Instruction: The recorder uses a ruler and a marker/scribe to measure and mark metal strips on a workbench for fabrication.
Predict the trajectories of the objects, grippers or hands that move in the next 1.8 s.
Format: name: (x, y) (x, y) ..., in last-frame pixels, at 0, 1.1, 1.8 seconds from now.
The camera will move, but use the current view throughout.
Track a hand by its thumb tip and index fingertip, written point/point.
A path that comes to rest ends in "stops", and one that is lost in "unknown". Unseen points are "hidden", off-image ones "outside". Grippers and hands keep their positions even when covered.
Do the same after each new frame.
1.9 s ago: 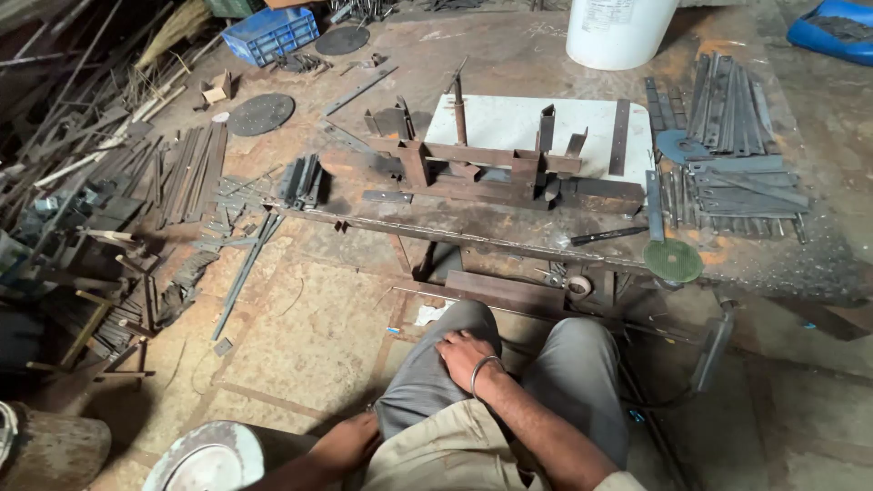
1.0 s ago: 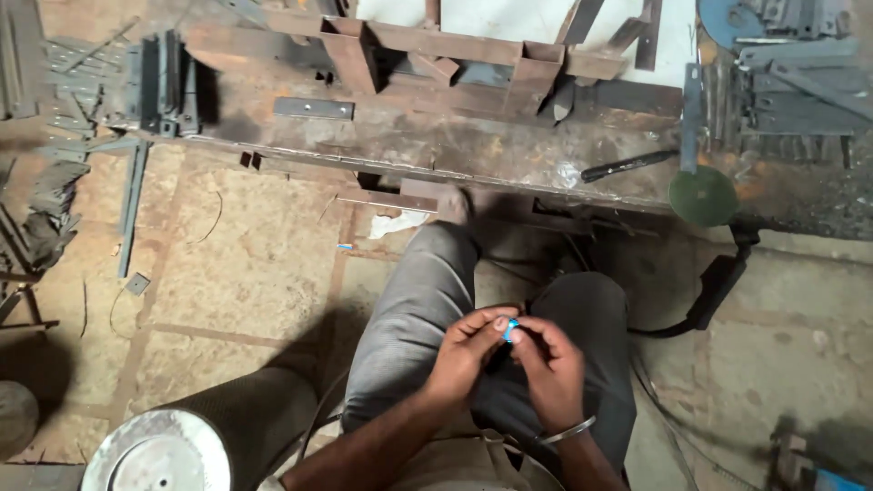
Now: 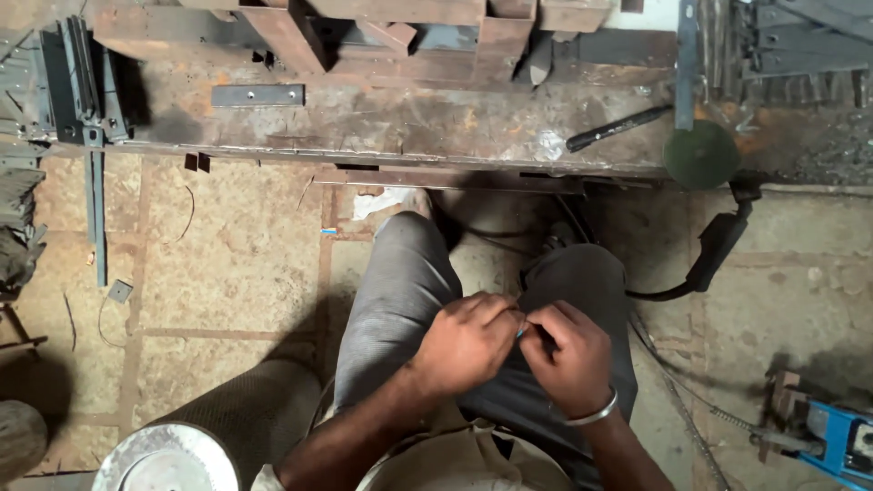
small blue packet: (521, 331) (522, 357) (517, 387)
left hand: (516, 331)/(519, 320) (501, 342)/(518, 345) (538, 401)/(558, 396)
right hand: (529, 325)/(532, 318) (563, 390)/(560, 387) (595, 410)/(596, 407)

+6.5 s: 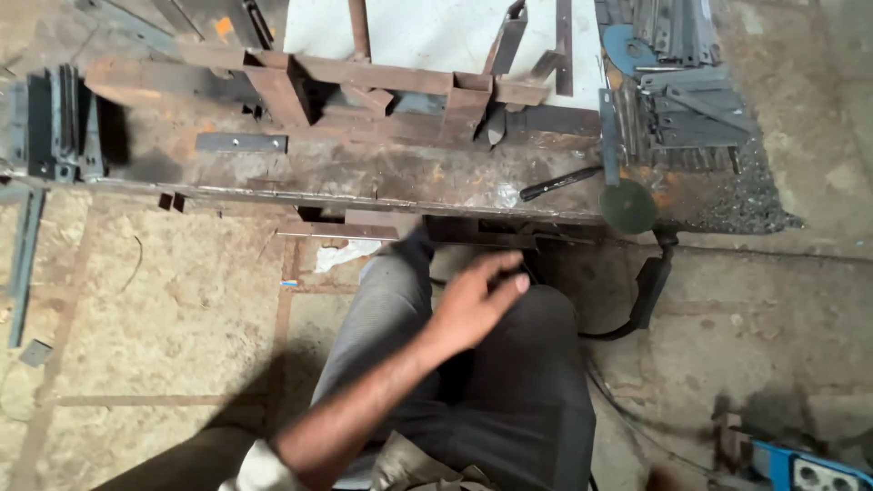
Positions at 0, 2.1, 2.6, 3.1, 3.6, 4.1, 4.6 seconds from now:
left hand: (524, 287)/(519, 259) (497, 336)/(491, 325) unknown

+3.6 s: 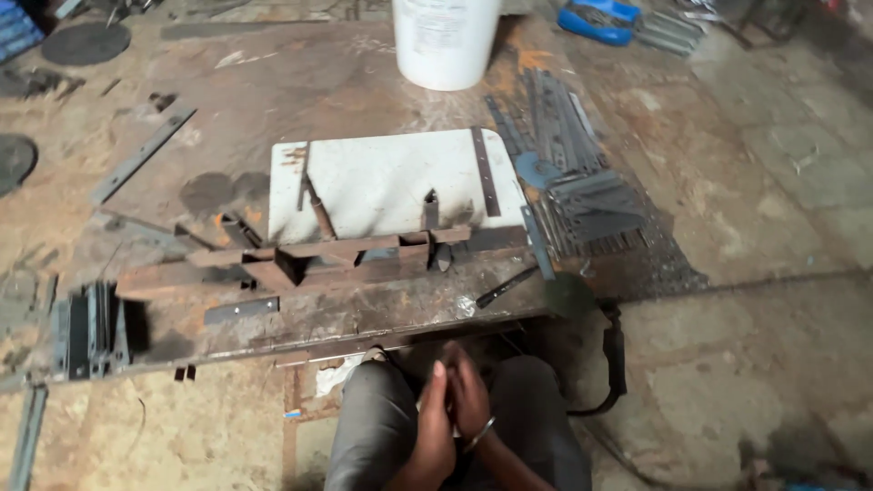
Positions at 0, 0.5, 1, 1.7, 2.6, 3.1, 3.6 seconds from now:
left hand: (430, 372)/(453, 359) (409, 321)/(403, 305) (449, 324)/(440, 284) (450, 323)/(438, 283) (453, 324)/(439, 287) (472, 324)/(456, 288) (455, 280)/(447, 259)
right hand: (452, 371)/(456, 347) (567, 357)/(566, 353) (584, 279)/(591, 274) (576, 252)/(584, 246) (615, 215)/(617, 216) unknown

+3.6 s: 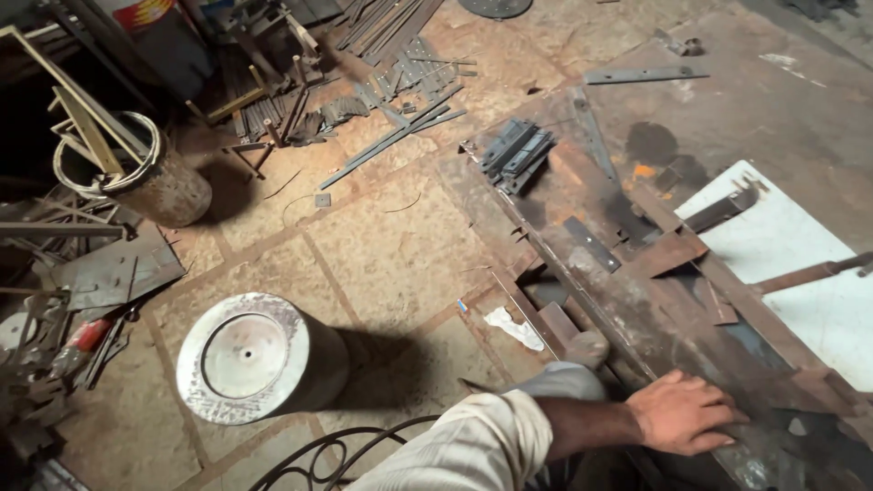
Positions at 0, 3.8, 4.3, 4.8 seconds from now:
left hand: (723, 452)/(739, 429) (730, 442)/(725, 420) (724, 433)/(728, 414) (706, 423)/(720, 402)

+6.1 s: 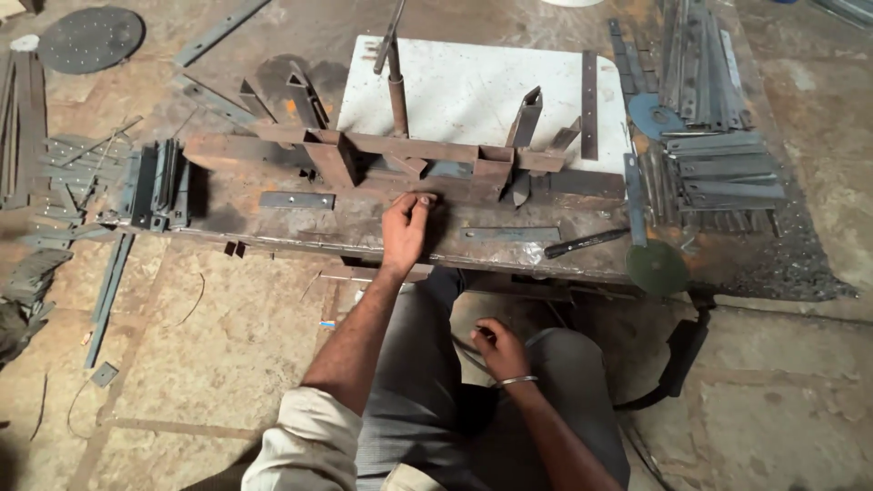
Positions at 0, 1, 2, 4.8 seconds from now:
left hand: (423, 198)/(429, 199) (440, 203)/(438, 202) (442, 207)/(438, 205) (240, 361)/(244, 367)
right hand: (471, 334)/(476, 324) (475, 333)/(481, 322) (474, 334)/(480, 326) (328, 306)/(321, 302)

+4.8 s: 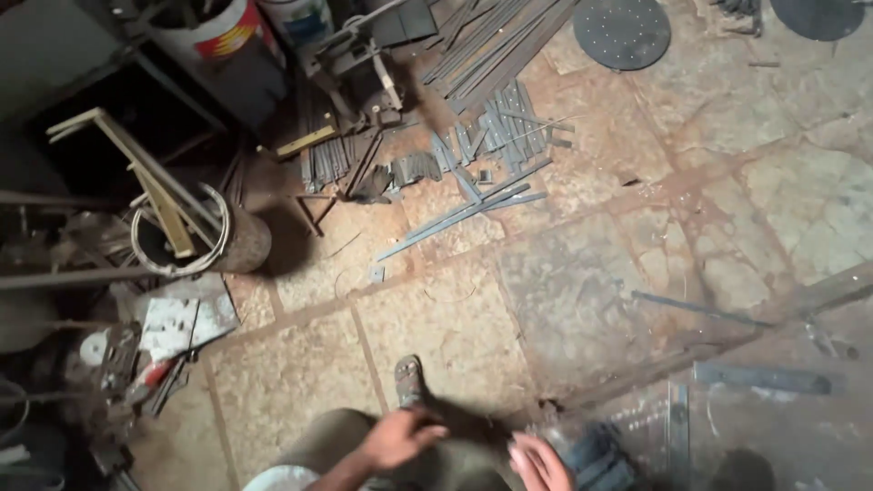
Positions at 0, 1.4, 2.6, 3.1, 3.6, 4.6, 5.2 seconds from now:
short rusty metal strip: (462, 140) (581, 132) (462, 255) (399, 288) (598, 404) outside outside
long grey metal strip: hidden (679, 151) hidden hidden hidden outside outside
left hand: (438, 438)/(434, 427) (560, 177)/(551, 178) (452, 282)/(444, 288) (415, 304)/(420, 293) (552, 380)/(556, 383) outside outside
right hand: (511, 448)/(511, 432) (646, 198)/(671, 183) unknown

